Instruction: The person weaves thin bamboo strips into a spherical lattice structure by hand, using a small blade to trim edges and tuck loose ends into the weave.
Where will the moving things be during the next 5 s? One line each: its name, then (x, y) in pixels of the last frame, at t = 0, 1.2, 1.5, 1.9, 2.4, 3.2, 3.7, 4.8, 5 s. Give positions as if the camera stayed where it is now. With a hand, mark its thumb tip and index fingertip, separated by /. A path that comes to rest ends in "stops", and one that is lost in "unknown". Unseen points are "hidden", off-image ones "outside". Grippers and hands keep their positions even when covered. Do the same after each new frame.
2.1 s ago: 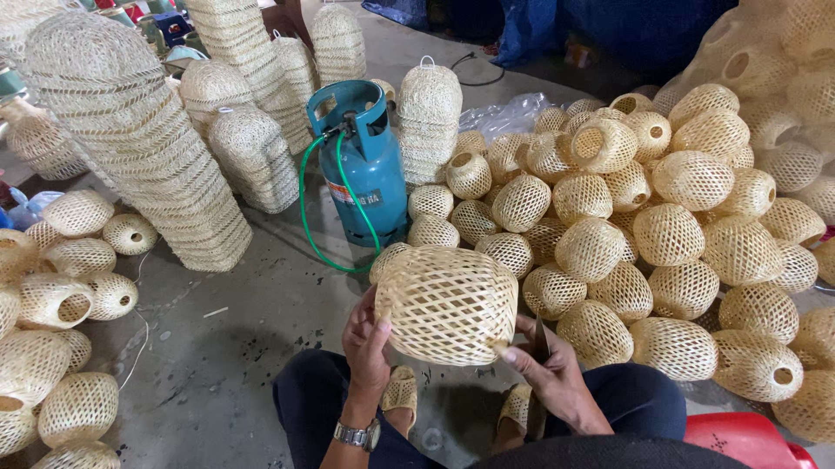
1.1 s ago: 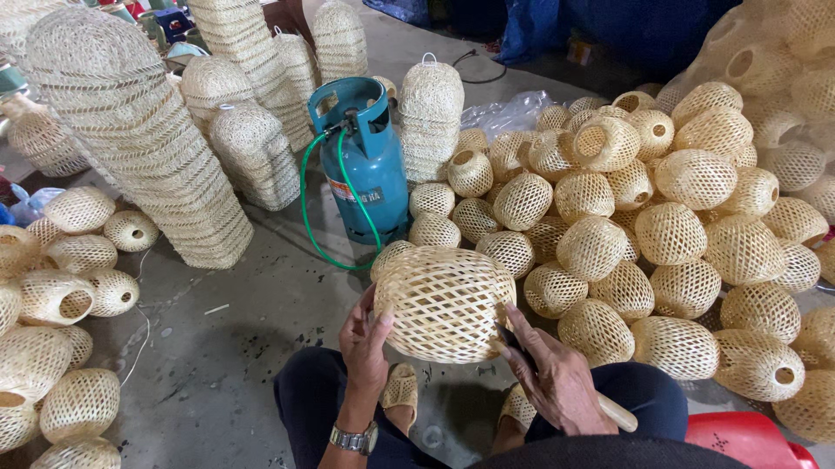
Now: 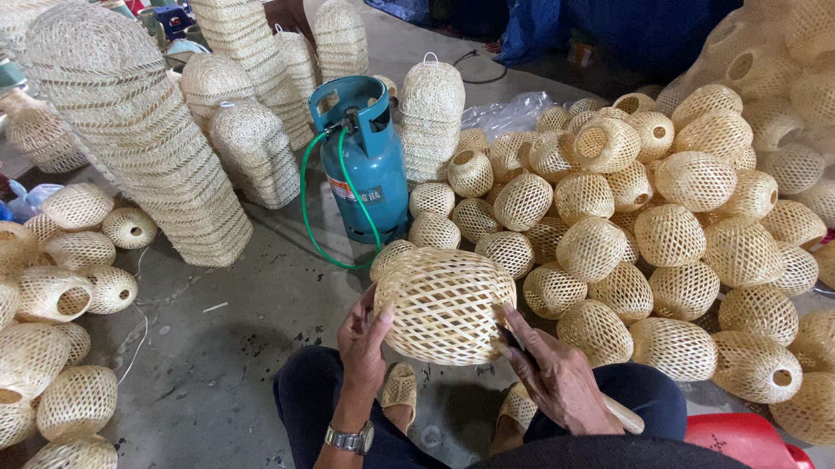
small knife with wooden handle: (568, 378) (553, 382) (546, 380) (538, 369) (557, 362) (559, 373) (566, 375) (535, 410) (561, 369)
right hand: (505, 353)/(509, 303) (516, 357)/(528, 302) (496, 355)/(514, 295) (499, 350)/(509, 294) (531, 333)/(529, 305) (507, 346)/(521, 294) (502, 344)/(498, 300) (488, 390)/(479, 356) (531, 327)/(529, 313)

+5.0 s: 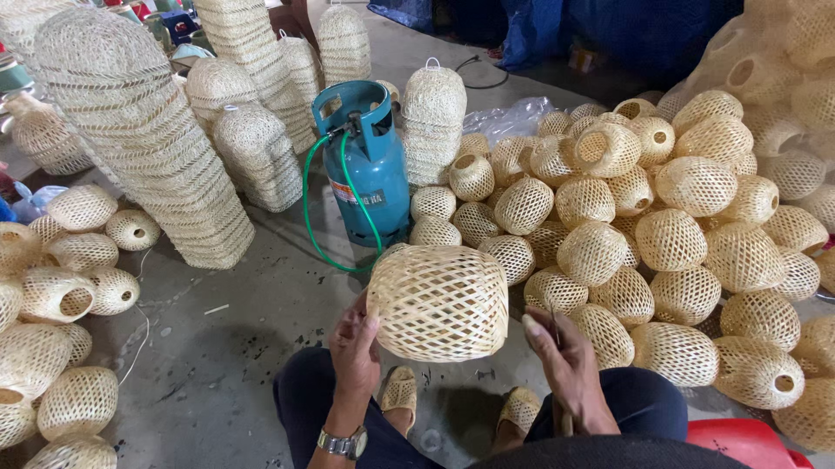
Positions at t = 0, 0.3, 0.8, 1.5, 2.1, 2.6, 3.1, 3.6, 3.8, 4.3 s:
woven bamboo lattice lantern: (437, 304) (447, 305) (446, 293) (455, 292) (449, 284) (447, 280) (449, 284) stops
small knife with wooden handle: (562, 373) (542, 369) (546, 360) (545, 355) (559, 365) (537, 365) (538, 365) (574, 364) (547, 370) (534, 366)
left hand: (374, 318)/(374, 289) (385, 325)/(383, 291) (390, 296)/(386, 270) (392, 292)/(391, 264) (394, 298)/(386, 266) (400, 308)/(376, 271) (406, 316)/(381, 283) (387, 314)/(370, 284) (393, 314)/(372, 283) (402, 320)/(376, 285)
right hand: (532, 330)/(530, 316) (515, 330)/(503, 313) (506, 339)/(497, 313) (519, 335)/(509, 323) (542, 318)/(536, 294) (497, 335)/(511, 287) (502, 331)/(504, 296) (554, 322)/(559, 290) (512, 341)/(524, 293) (498, 338)/(512, 288)

